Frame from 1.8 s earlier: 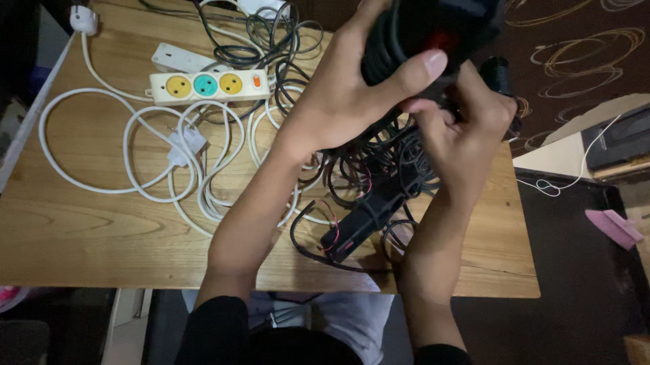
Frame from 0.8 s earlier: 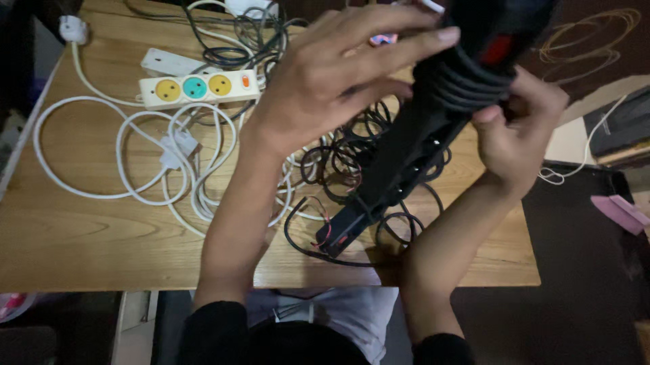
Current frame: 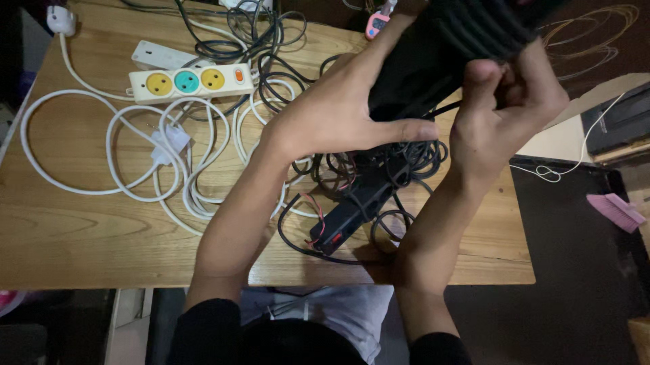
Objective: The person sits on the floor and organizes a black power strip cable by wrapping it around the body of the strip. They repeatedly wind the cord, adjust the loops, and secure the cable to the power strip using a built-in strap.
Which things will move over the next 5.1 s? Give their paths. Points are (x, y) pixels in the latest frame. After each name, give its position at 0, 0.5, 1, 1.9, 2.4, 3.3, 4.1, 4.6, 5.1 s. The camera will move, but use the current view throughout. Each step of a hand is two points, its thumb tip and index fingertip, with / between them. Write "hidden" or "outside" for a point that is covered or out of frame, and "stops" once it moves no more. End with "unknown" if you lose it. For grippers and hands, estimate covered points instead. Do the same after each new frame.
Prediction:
black power strip bundle with cord wrapped around it: (437, 61) (455, 57) (423, 62) (434, 68) (420, 88) (383, 100) (316, 143) (299, 167) (345, 146)
left hand: (430, 142)/(412, 16) (398, 118)/outside (407, 143)/(409, 15) (413, 142)/(379, 1) (398, 99)/(390, 14) (358, 78)/(380, 20) (349, 200)/(287, 80) (320, 190)/(275, 121) (365, 164)/(320, 104)
right hand: (485, 69)/(485, 53) (514, 54)/(512, 42) (461, 67)/(475, 31) (485, 78)/(509, 39) (463, 90)/(463, 67) (409, 72)/(412, 52) (326, 126)/(342, 119) (303, 155)/(326, 153) (350, 126)/(371, 124)

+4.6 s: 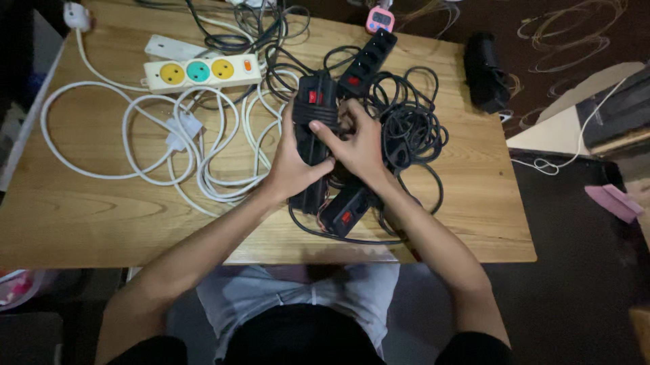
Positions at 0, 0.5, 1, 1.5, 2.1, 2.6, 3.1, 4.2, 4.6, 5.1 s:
black power strip bundle with cord wrapped around it: (313, 137) (352, 120) (319, 134) (323, 136) (326, 135) (321, 139) (325, 140) (332, 143) (338, 135) (335, 141)
left hand: (332, 159)/(292, 93) (372, 136)/(330, 80) (332, 158)/(302, 91) (339, 162)/(307, 92) (339, 162)/(312, 94) (336, 164)/(307, 93) (339, 168)/(311, 96) (339, 174)/(312, 99) (351, 172)/(308, 100) (335, 197)/(345, 163)
right hand: (316, 126)/(337, 124) (357, 102)/(375, 101) (325, 121)/(332, 113) (330, 132)/(337, 112) (331, 129)/(338, 108) (330, 133)/(339, 116) (333, 134)/(344, 121) (353, 144)/(345, 132) (352, 133)/(351, 131) (353, 153)/(343, 136)

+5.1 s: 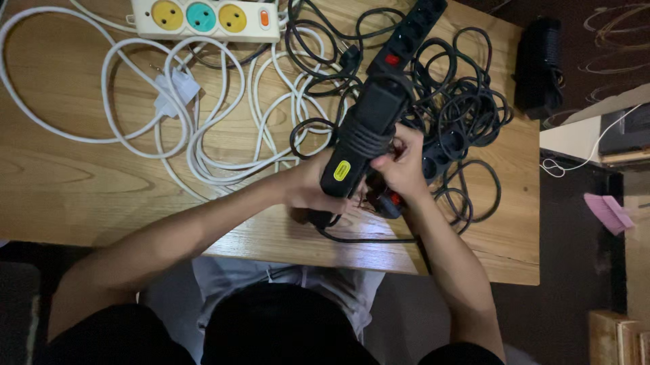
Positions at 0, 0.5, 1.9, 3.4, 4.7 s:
black power strip bundle with cord wrapped around it: (361, 144) (357, 139) (365, 132) (371, 144) (372, 136)
left hand: (350, 212)/(367, 171) (365, 177)/(364, 134) (355, 181)/(344, 115) (361, 198)/(368, 145) (364, 187)/(359, 128)
right hand: (380, 164)/(369, 136) (381, 138)/(371, 127) (380, 138)/(379, 133) (388, 158)/(413, 118) (377, 141)/(387, 112)

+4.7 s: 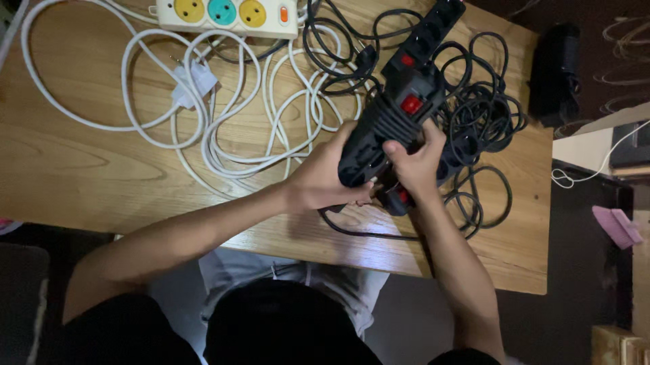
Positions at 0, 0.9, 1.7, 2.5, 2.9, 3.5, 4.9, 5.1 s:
black power strip bundle with cord wrapped around it: (382, 137) (374, 144) (382, 133) (382, 132) (374, 147) (376, 132) (355, 125) (336, 104)
left hand: (372, 188)/(370, 128) (367, 191)/(367, 129) (367, 176)/(368, 121) (369, 185)/(372, 119) (358, 203)/(375, 164) (366, 186)/(373, 138) (352, 123)/(364, 125) (311, 85)/(349, 115)
right hand: (386, 142)/(398, 113) (374, 163)/(388, 124) (378, 160)/(391, 118) (395, 141)/(399, 119) (400, 169)/(395, 134) (382, 146)/(390, 134) (364, 144)/(374, 122) (351, 172)/(373, 111)

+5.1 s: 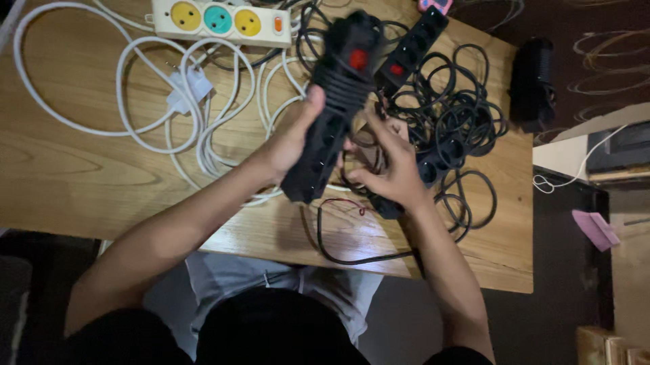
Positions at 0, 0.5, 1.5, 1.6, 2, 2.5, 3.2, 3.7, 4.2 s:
black power strip bundle with cord wrapped around it: (333, 109) (307, 83) (215, 51) (202, 44) (185, 39) (237, 54) (357, 139) stops
left hand: (310, 92)/(345, 120) (257, 57)/(338, 94) (146, 15)/(235, 25) (131, 13)/(213, 29) (101, 7)/(192, 22) (173, 18)/(261, 41) (342, 137)/(361, 141) (350, 142)/(366, 123) (338, 127)/(365, 159)
right hand: (349, 175)/(368, 116) (373, 125)/(391, 89) (565, 124)/(556, 128) (579, 129)/(579, 119) (630, 140)/(630, 113) (567, 107)/(573, 105) (363, 152)/(395, 142) (363, 167)/(379, 130) (366, 168)/(397, 119)

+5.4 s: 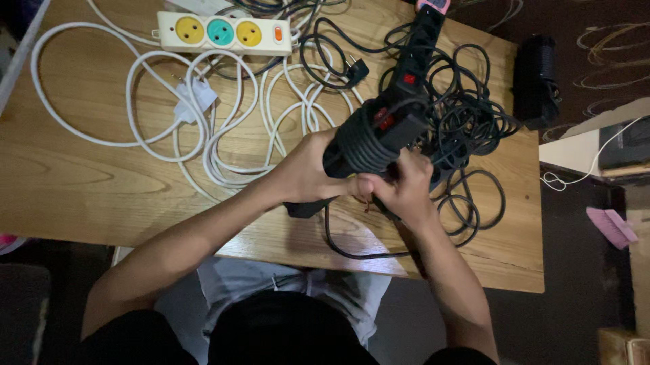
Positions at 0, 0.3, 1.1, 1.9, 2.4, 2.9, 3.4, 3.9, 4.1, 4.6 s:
black power strip bundle with cord wrapped around it: (357, 152) (360, 165) (357, 153) (355, 146) (361, 161) (357, 154) (342, 166) (343, 165) (361, 145) (362, 141)
left hand: (368, 189)/(362, 154) (349, 184)/(351, 152) (341, 149)/(359, 155) (350, 144)/(368, 150) (339, 139)/(366, 177) (346, 164)/(362, 172) (316, 148)/(360, 197) (312, 143)/(367, 186) (326, 126)/(373, 165) (329, 148)/(364, 165)
right hand: (357, 172)/(379, 153) (363, 200)/(398, 156) (344, 183)/(375, 147) (362, 163)/(373, 135) (372, 191)/(372, 145) (363, 181)/(379, 162) (373, 189)/(362, 158) (368, 182)/(361, 169) (389, 160)/(381, 137) (383, 158)/(378, 144)

